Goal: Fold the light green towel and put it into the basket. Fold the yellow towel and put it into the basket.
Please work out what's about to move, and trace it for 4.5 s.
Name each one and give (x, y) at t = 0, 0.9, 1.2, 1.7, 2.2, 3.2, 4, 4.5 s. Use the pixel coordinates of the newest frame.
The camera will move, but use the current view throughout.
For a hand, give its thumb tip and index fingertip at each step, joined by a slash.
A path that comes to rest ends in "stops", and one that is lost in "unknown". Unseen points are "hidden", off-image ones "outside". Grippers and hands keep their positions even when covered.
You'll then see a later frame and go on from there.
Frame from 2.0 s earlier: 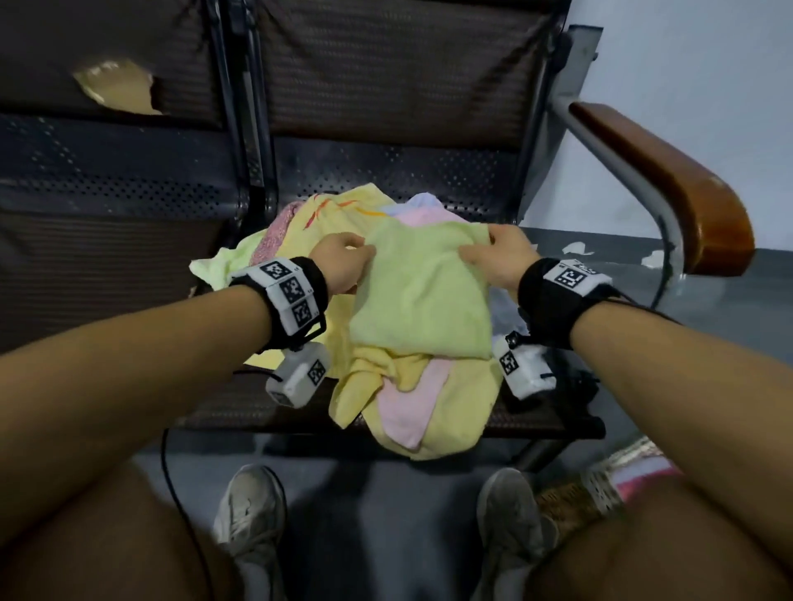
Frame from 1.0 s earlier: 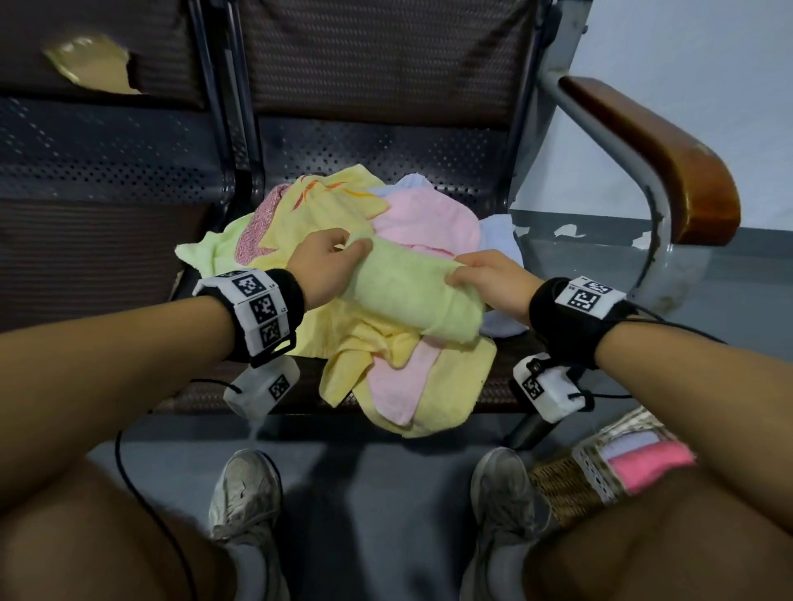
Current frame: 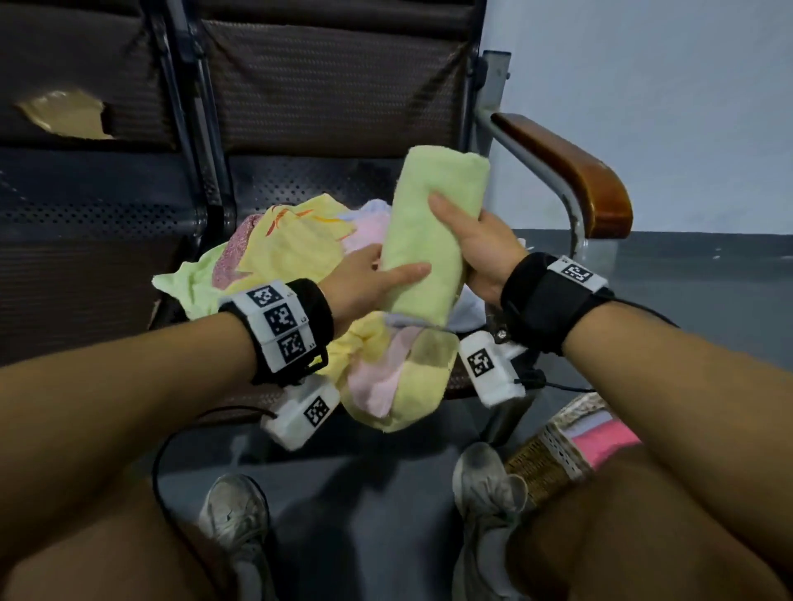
light green towel: (431, 235) (629, 440) (609, 443) (621, 440) (621, 440) hidden hidden hidden
yellow towel with stripes: (297, 252) hidden hidden hidden hidden (342, 249) (370, 291) (354, 299)
left hand: (426, 264)/(416, 259) (610, 448)/(588, 434) (590, 447)/(576, 444) (615, 384)/(608, 391) (427, 287)/(428, 290) (358, 248)/(336, 233) (371, 272)/(360, 242) (356, 263)/(360, 250)
right hand: (431, 204)/(424, 209) (644, 423)/(643, 430) (618, 423)/(624, 434) (618, 383)/(612, 390) (442, 282)/(434, 287) (364, 238)/(365, 253) (377, 226)/(382, 245) (372, 280)/(388, 282)

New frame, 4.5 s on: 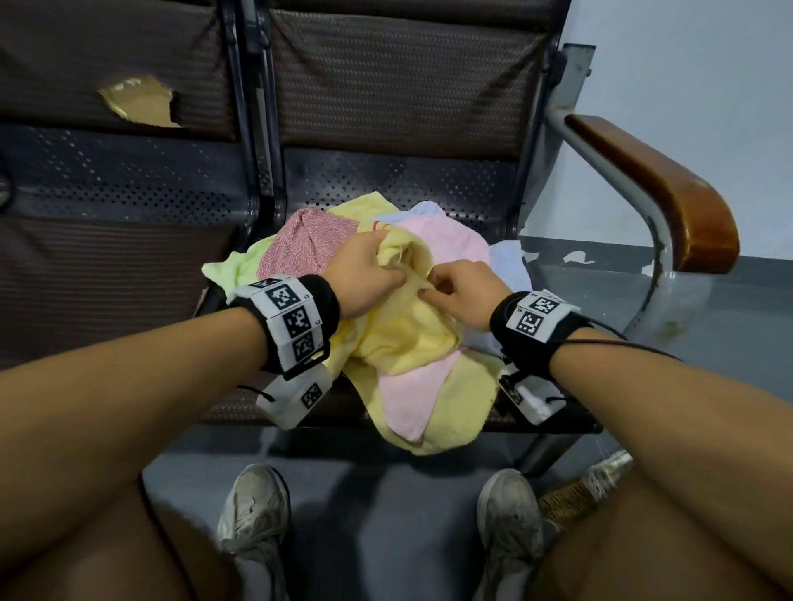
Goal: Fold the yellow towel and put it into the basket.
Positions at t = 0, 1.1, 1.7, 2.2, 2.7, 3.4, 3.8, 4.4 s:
yellow towel with stripes: (396, 312) (408, 267) (396, 271) (411, 259) (404, 289) (403, 276) (429, 215) (435, 224)
left hand: (402, 275)/(408, 260) (376, 213)/(388, 202) (366, 210)/(386, 209) (348, 202)/(360, 190) (328, 209)/(339, 194) (310, 209)/(314, 228) (315, 115)/(321, 111) outside/(295, 63)
right hand: (417, 293)/(434, 296) (491, 243)/(482, 264) (435, 288)/(416, 310) (463, 210)/(453, 230) (473, 266)/(484, 288) (526, 245)/(491, 231) (552, 134)/(558, 171) (545, 56)/(535, 102)

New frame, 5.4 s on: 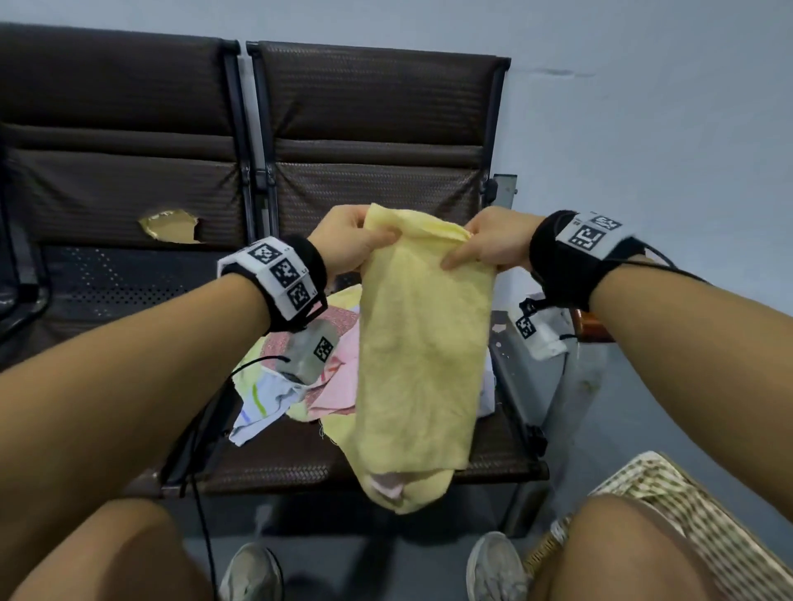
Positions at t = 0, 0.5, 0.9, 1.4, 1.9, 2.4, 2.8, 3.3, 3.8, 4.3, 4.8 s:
yellow towel with stripes: (419, 341) (412, 233) (401, 384) (399, 371) (395, 371) (398, 380) (398, 390) (400, 371) (456, 390) (702, 550) outside
left hand: (396, 235)/(399, 230) (370, 213)/(369, 203) (357, 402)/(366, 397) (365, 340)/(367, 343) (380, 408)/(379, 376) (368, 369)/(361, 378) (366, 360)/(350, 383) (396, 348)/(382, 334) (455, 402)/(449, 384) (679, 549)/(657, 543) (657, 594)/(636, 588)
right hand: (439, 265)/(450, 267) (453, 210)/(451, 229) (440, 395)/(435, 401) (437, 342)/(437, 350) (413, 400)/(415, 385) (433, 375)/(441, 384) (426, 368)/(431, 373) (408, 355)/(405, 327) (484, 339)/(479, 339) (730, 523)/(734, 527) (702, 592)/outside

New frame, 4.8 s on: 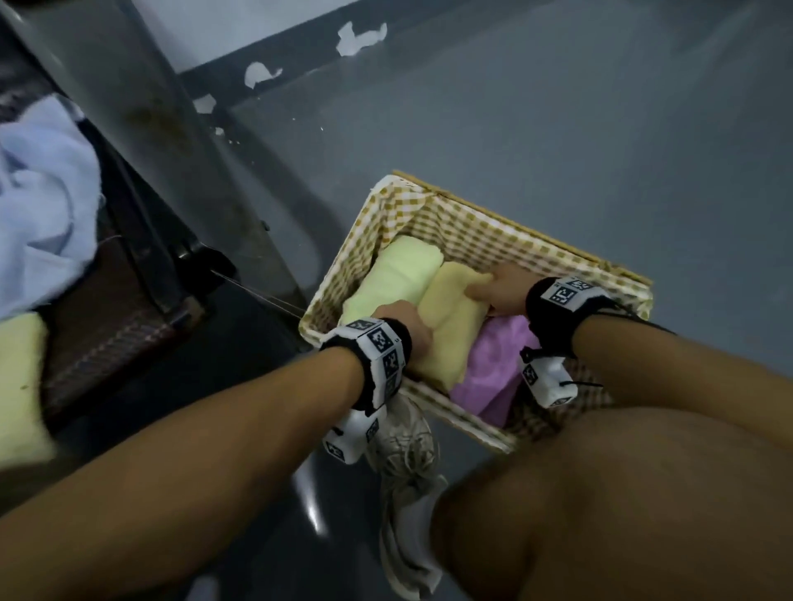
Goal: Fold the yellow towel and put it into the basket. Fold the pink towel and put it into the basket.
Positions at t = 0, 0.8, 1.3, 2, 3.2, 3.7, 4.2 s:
yellow towel with stripes: (450, 322) (369, 389) hidden hidden hidden hidden hidden
left hand: (426, 324)/(413, 327) (5, 236)/(29, 238) outside outside outside outside outside
right hand: (465, 292)/(476, 297) (10, 212)/(48, 226) outside outside outside outside outside

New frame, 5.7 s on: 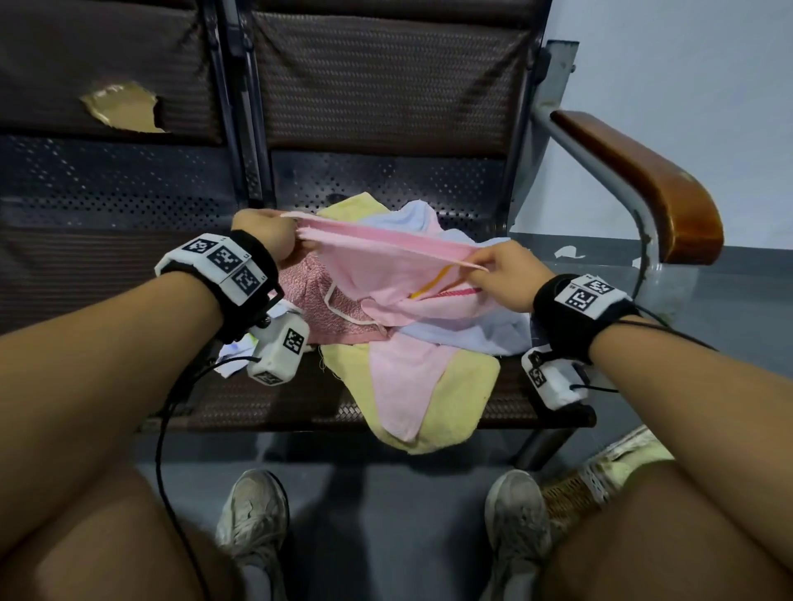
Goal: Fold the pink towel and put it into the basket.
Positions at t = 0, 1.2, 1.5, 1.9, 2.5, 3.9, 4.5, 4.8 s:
pink towel with stripes: (394, 266) (418, 175) (423, 204) (447, 228) (469, 264) (415, 307) stops
left hand: (286, 232)/(302, 220) outside/(274, 71) (280, 22)/(261, 84) (509, 83)/(484, 152) (435, 110)/(446, 112) (373, 270)/(370, 286) (380, 309)/(388, 304) (386, 354)/(392, 308)
right hand: (466, 272)/(458, 282) (581, 44)/(583, 101) (538, 64)/(568, 125) (464, 68)/(445, 121) (476, 120)/(496, 133) (456, 278)/(465, 278) (430, 309)/(437, 317) (449, 335)/(438, 320)

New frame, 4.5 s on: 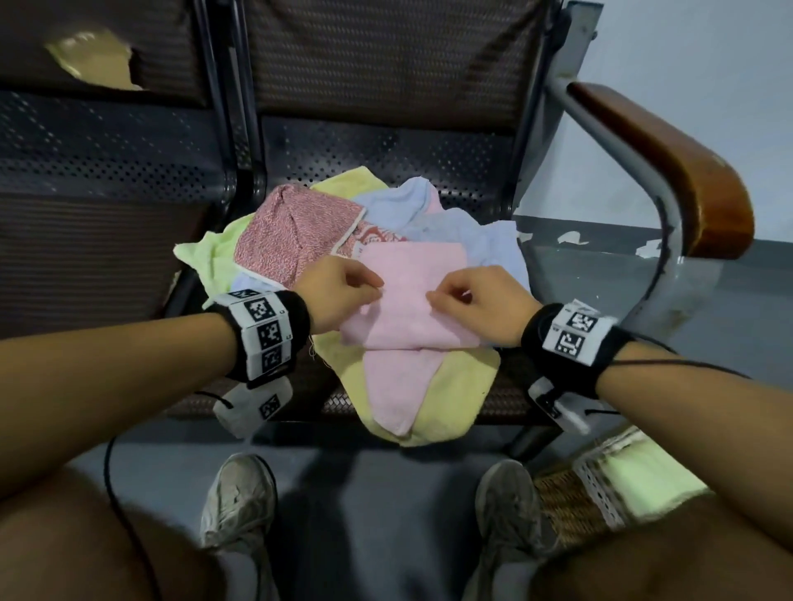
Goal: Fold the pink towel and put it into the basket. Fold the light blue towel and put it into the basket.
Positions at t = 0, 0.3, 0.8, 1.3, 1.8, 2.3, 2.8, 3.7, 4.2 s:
pink towel with stripes: (409, 295) (413, 291) (416, 308) (431, 290) (443, 283) (737, 433) outside hidden hidden
left hand: (375, 294)/(383, 289) (380, 342)/(388, 293) (370, 277)/(362, 276) (411, 264)/(389, 271) (447, 284)/(427, 253) (716, 471)/(685, 441) outside (680, 395)/(673, 395) (393, 312)/(393, 303)
right hand: (429, 297)/(436, 305) (448, 324)/(437, 307) (457, 291)/(467, 306) (459, 288)/(457, 261) (462, 247)/(455, 249) outside/(789, 397) outside (672, 390)/(656, 390) (434, 303)/(435, 287)

